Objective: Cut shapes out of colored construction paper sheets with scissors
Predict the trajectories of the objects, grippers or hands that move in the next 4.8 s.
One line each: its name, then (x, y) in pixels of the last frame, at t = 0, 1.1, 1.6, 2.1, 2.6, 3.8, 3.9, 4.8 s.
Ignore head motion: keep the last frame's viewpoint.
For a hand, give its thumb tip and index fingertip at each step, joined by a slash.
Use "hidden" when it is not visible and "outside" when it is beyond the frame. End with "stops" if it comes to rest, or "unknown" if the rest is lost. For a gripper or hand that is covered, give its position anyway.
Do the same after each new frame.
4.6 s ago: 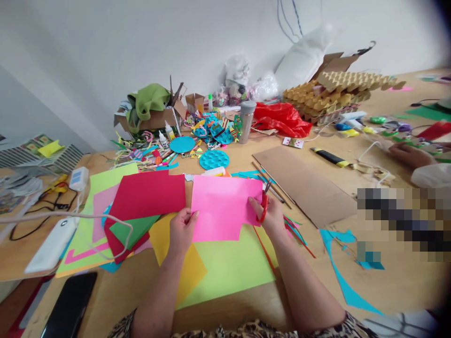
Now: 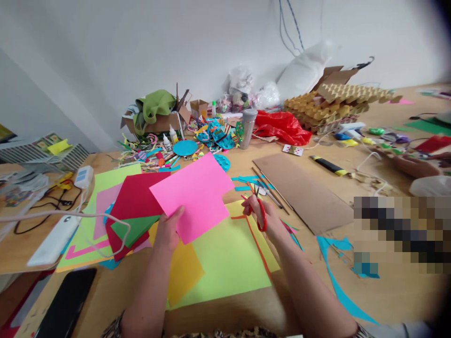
bright pink paper sheet: (195, 197) (197, 204) (198, 204) (198, 205) (199, 204) (200, 205) stops
red-handled scissors: (259, 207) (243, 222) (244, 223) stops
left hand: (186, 207)/(182, 202) (186, 211)/(182, 206) (189, 211)/(184, 207) (189, 212)/(184, 207) (189, 212)/(184, 206) (190, 213)/(187, 206) (190, 213)/(187, 206) (192, 214)/(190, 209)
right hand: (250, 197)/(244, 210) (230, 214)/(235, 232) (230, 213)/(237, 232) stops

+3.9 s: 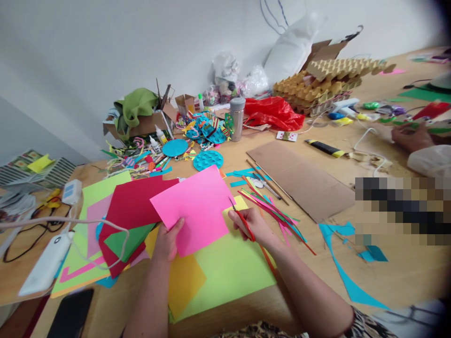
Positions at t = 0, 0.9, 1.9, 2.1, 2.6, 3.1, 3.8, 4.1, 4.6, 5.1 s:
bright pink paper sheet: (195, 208) (197, 209) (197, 210) (198, 211) (199, 212) (199, 214) (201, 216) (202, 219) (202, 220) (204, 223)
left hand: (184, 218)/(181, 210) (186, 219)/(184, 213) (187, 220)/(186, 214) (188, 221)/(186, 214) (188, 221)/(186, 215) (188, 221)/(187, 215) (190, 222)/(189, 217) (190, 224)/(191, 219) stops

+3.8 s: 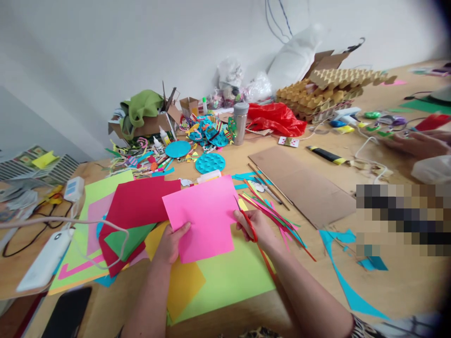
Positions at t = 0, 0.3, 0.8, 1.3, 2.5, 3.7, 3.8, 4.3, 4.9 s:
bright pink paper sheet: (202, 218) (203, 220) (203, 222) (205, 225) (206, 224) (206, 228) stops

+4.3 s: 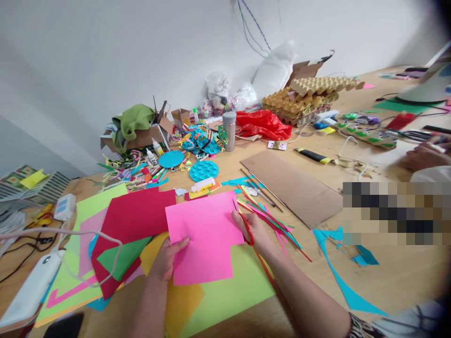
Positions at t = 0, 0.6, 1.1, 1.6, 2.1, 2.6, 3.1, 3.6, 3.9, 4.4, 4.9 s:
bright pink paper sheet: (202, 238) (204, 239) (205, 241) (205, 241) (203, 241) (205, 242) (206, 243) (205, 243) (205, 243) (202, 243) (179, 228)
red-handled scissors: (245, 221) (245, 221) (245, 219) (245, 220) (245, 220) (246, 219) (246, 219) (246, 219) (246, 219) (248, 222) (241, 212)
right hand: (229, 216)/(239, 233) (230, 213)/(240, 232) (230, 213)/(240, 232) (232, 211)/(240, 231) (231, 211)/(242, 231) (232, 210)/(243, 231) (233, 208)/(243, 230) (233, 208)/(245, 229) (232, 209)/(243, 229) (234, 210)/(242, 235) (243, 213)/(244, 218)

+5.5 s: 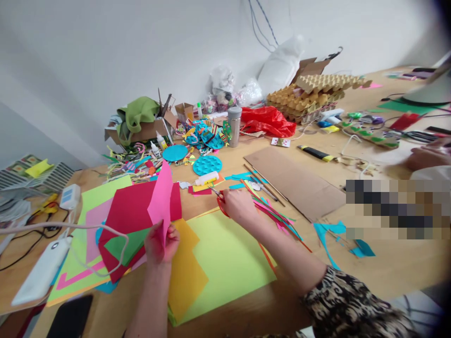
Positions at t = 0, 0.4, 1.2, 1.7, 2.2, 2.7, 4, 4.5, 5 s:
bright pink paper sheet: (161, 202) (155, 202) (197, 214) (194, 207) (142, 202) (129, 206) (140, 204) (120, 208) (110, 213)
red-handled scissors: (221, 199) (214, 186) (239, 219) (249, 215) (276, 210) (274, 210) hidden (165, 195) (217, 188)
dark red paper sheet: (133, 212) (133, 212) (133, 212) (133, 212) (133, 212) (133, 212) (169, 206) (155, 206) (150, 207)
golden yellow paper sheet: (185, 270) (185, 270) (185, 270) (185, 270) (185, 270) (185, 270) (185, 270) (185, 270) (168, 268)
narrow pink paper strip: (215, 201) (202, 193) hidden hidden (201, 193) stops
left hand: (165, 221)/(165, 219) (160, 223)/(160, 223) (185, 223)/(181, 218) (180, 218)/(177, 218) (146, 222)/(139, 221) (139, 221)/(129, 218) (137, 228)/(123, 221) unknown
right hand: (224, 199)/(224, 203) (209, 185)/(205, 189) (223, 215)/(228, 224) (238, 206)/(237, 213) (266, 201)/(262, 210) (263, 202)/(260, 210) unknown

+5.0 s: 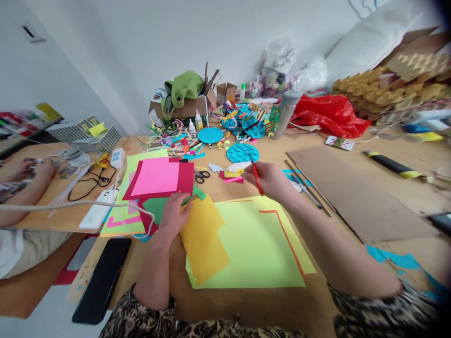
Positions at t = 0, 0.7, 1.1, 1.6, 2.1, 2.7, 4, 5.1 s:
red-handled scissors: (256, 177) (318, 232) (318, 233) (325, 236) (319, 257) (314, 281) (349, 292) (313, 218)
golden yellow paper sheet: (203, 238) (204, 247) (202, 248) (198, 194) (167, 187) stops
lime green paper sheet: (243, 244) (243, 244) (243, 244) (243, 244) (243, 244) (239, 250) (233, 244) (249, 241)
left hand: (192, 206)/(190, 195) (205, 219)/(221, 216) (205, 218)/(214, 221) (177, 189)/(179, 178) (152, 191)/(145, 177) (238, 241)/(244, 224) (253, 284)/(257, 276) (253, 279)/(271, 270)
right hand: (240, 177)/(245, 176) (292, 227)/(295, 225) (293, 227)/(294, 222) (298, 230)/(300, 228) (300, 246)/(303, 249) (302, 272)/(307, 281) (317, 272)/(315, 281) (296, 208)/(288, 223)

